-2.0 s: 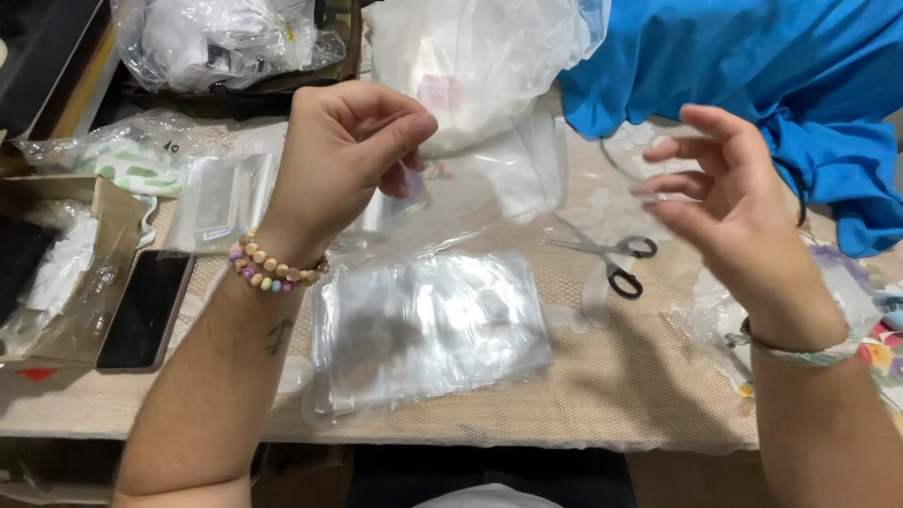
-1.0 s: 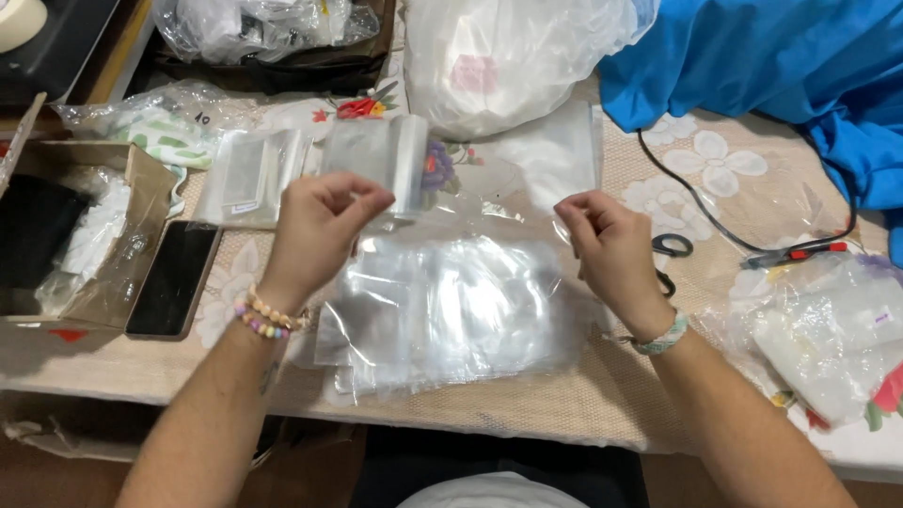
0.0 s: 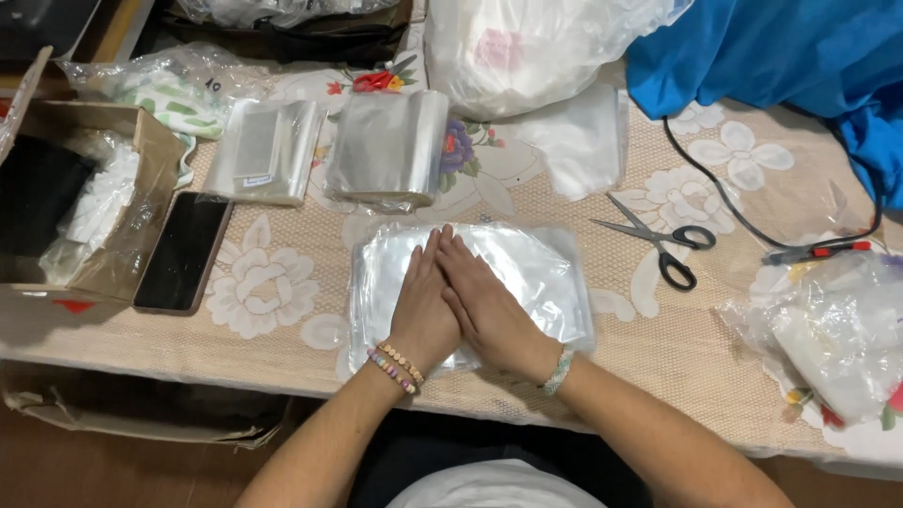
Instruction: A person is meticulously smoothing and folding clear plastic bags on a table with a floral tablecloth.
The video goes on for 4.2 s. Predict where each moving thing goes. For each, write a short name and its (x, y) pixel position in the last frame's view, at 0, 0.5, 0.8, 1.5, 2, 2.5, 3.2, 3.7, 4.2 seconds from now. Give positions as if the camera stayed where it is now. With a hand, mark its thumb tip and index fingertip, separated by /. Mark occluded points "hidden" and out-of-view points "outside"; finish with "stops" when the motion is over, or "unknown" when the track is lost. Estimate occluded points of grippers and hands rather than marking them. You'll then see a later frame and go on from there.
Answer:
clear plastic bag: (473, 294) (466, 297) (464, 296) (499, 307) (499, 307) (499, 307) (499, 307) hidden hidden
clear plastic bag: (576, 141) (576, 141) (576, 141) (577, 136) (584, 133) (601, 123) (684, 93) (566, 203) (463, 298)
left hand: (472, 287)/(464, 246) (467, 288)/(428, 242) (465, 300)/(404, 244) (531, 163)/(538, 133) (533, 143)/(539, 136) (562, 123)/(562, 129) (619, 74)/(574, 7) (558, 262)/(561, 315) (463, 345)/(500, 370)
right hand: (440, 289)/(434, 250) (481, 294)/(516, 236) (502, 284)/(548, 233) (601, 170)/(598, 155) (591, 164)/(598, 145) (602, 157)/(614, 131) (719, 66)/(712, 63) (561, 139)/(561, 159) (414, 261)/(431, 254)

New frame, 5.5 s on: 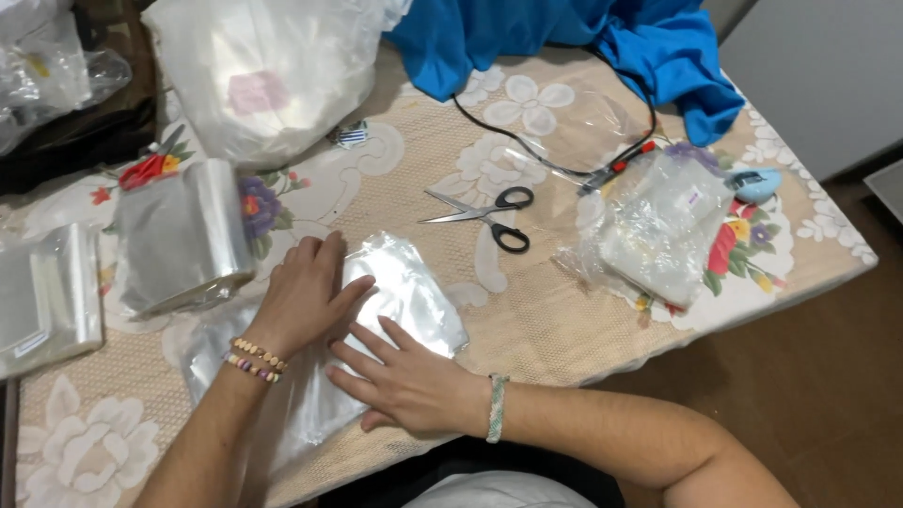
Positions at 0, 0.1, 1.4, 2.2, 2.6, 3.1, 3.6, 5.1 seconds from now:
flat stack of clear plastic bags: (327, 350) (327, 350) (327, 350) (327, 350) (327, 350) (345, 343) (340, 357) (340, 355)
black-handled scissors: (483, 214) (483, 214) (482, 222) (519, 212) stops
left hand: (370, 283)/(348, 253) (368, 281)/(355, 256) (146, 386)/(167, 386) (353, 367)/(321, 318) (350, 364)/(310, 313) (345, 260)/(330, 270) (299, 275)/(295, 287) (227, 328)/(236, 315)
right hand: (359, 431)/(330, 371) (360, 431)/(331, 376) (425, 295)/(415, 254) (318, 423)/(311, 334) (429, 300)/(434, 251) (368, 416)/(353, 392) (353, 456)/(325, 391) (265, 344)/(264, 326)

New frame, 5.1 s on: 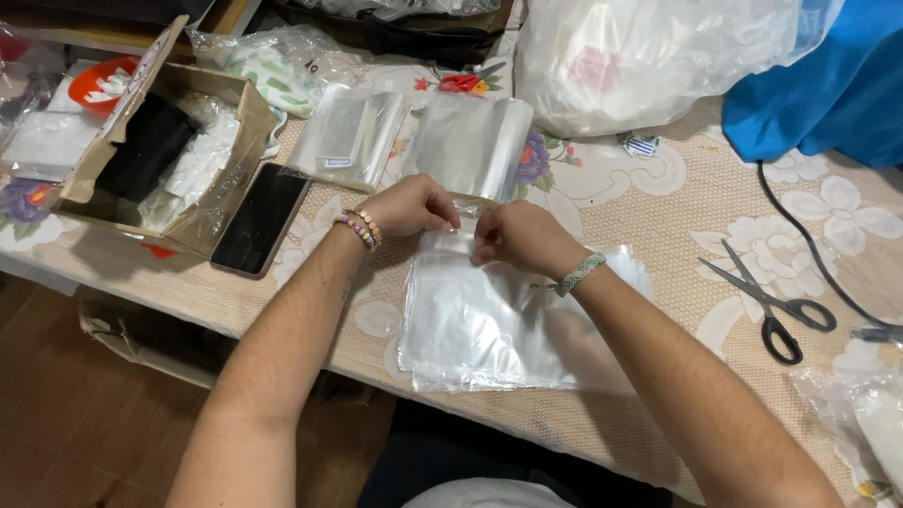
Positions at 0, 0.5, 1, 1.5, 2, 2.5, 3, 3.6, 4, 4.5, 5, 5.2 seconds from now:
flat stack of clear plastic bags: (519, 310) (519, 313) (536, 316) (546, 312) (534, 318) (550, 314) (540, 318) (537, 314) (537, 313) (543, 311) (539, 312) (535, 313)
left hand: (449, 231)/(460, 225) (470, 204)/(474, 189) (552, 249)/(525, 250) (562, 275)/(566, 235) (568, 401)/(580, 366) (560, 339)/(574, 310) (586, 356)/(596, 340) (590, 374)/(585, 362) (571, 342)/(572, 335) (571, 313)/(605, 309) (588, 324)/(598, 315) (588, 322)/(593, 316)
right hand: (475, 263)/(480, 248) (522, 268)/(523, 224) (452, 384)/(430, 358) (426, 397)/(412, 362) (670, 303)/(665, 287) (631, 432)/(628, 395) (610, 409)/(596, 383) (622, 360)/(608, 351) (630, 405)/(616, 364) (624, 347)/(599, 338) (618, 318)/(613, 316) (613, 309)/(611, 306)

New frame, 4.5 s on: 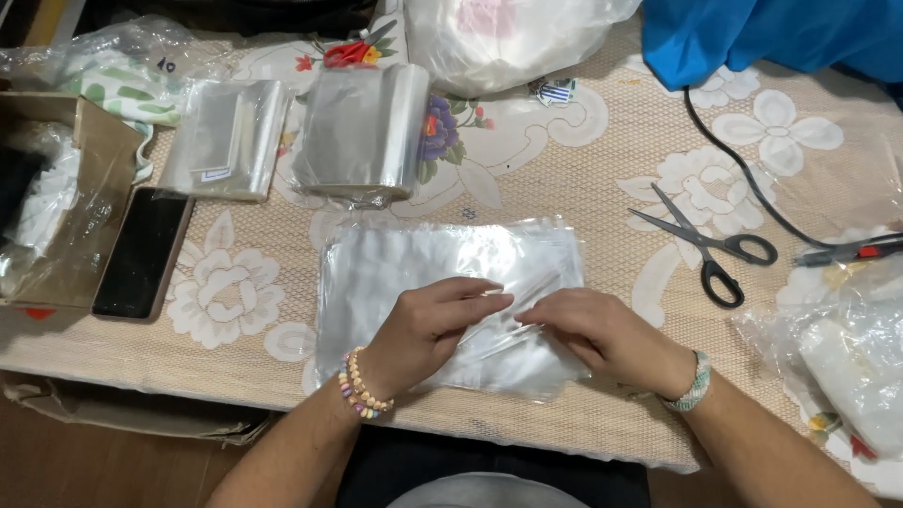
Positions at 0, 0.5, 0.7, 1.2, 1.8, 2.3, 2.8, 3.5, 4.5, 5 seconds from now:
left hand: (477, 304)/(511, 294) (499, 312)/(509, 300) (501, 309)/(505, 301) (485, 311)/(522, 303) (503, 360)/(528, 348) (517, 386)/(522, 364) (511, 360)/(520, 355) (513, 365)/(528, 352) (503, 347)/(527, 341) (511, 365)/(519, 357)
right hand: (546, 327)/(518, 322) (536, 296)/(531, 294) (529, 288)/(527, 284) (548, 387)/(537, 370) (517, 421)/(522, 359) (541, 376)/(540, 368) (550, 348)/(548, 331) (545, 382)/(546, 376) (551, 380)/(541, 370) (549, 354)/(541, 350)

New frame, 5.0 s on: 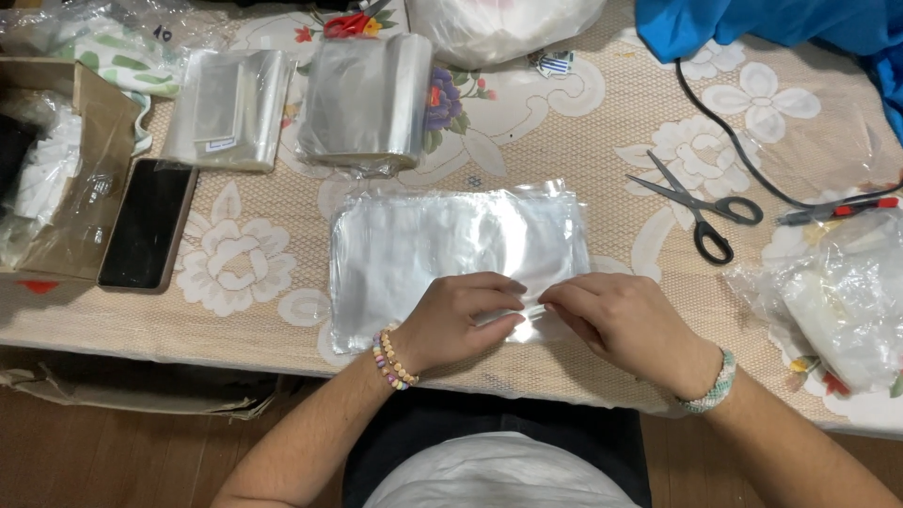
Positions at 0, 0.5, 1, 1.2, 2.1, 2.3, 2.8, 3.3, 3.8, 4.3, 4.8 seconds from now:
flat stack of clear plastic bags: (459, 268) (456, 269) (430, 267) (431, 268) (440, 271) (445, 268) (458, 270) stops
thick folded bundle of clear plastic bags: (364, 103) (364, 103) (351, 102) (363, 92) (351, 97) (355, 99) (650, 98) (754, 103) stops
left hand: (519, 317)/(526, 311) (517, 315)/(523, 310) (509, 321)/(511, 325) (509, 322)/(511, 324) (506, 322)/(486, 333) (502, 327)/(484, 331) (520, 316)/(520, 315) (520, 317)/(523, 315) (523, 313)/(526, 310) (500, 290)/(511, 247) (384, 271)/(359, 221)
right hand: (554, 307)/(546, 304) (469, 182)/(473, 162) (365, 120)/(411, 101) (379, 103)/(411, 99) (372, 99)/(415, 92) (368, 104)/(405, 95) (664, 99)/(675, 97) (764, 106)/(780, 130) (785, 76)/(850, 125) (593, 246)/(559, 303) (555, 272)/(562, 268)

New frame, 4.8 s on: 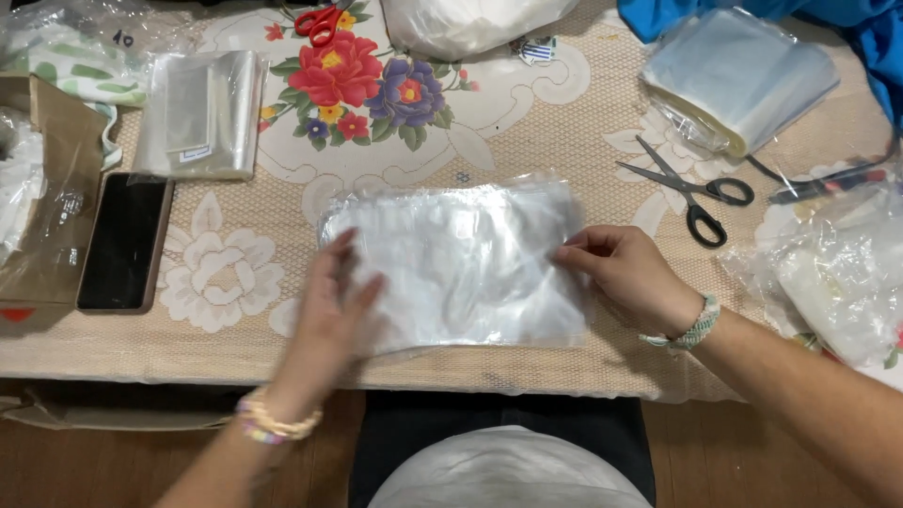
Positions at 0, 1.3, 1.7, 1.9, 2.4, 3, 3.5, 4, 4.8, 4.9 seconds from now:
flat stack of clear plastic bags: (454, 265) (473, 236) (470, 185) stops
left hand: (378, 277)/(349, 226) (398, 238)/(392, 226) (401, 192)/(396, 179) (403, 187)/(377, 155) (557, 246)/(546, 180) (515, 216)/(519, 208) (513, 210)/(512, 202) (519, 215)/(516, 208) (493, 204)/(520, 187) (492, 198)/(517, 173)
right hand: (552, 265)/(558, 260) (563, 217)/(572, 212) (565, 164)/(570, 162) (553, 167)/(555, 161) (559, 156)/(569, 137) (595, 134)/(576, 122) (545, 201)/(550, 158) (544, 207)/(548, 157) (576, 209)/(583, 195) (566, 242)/(557, 207)

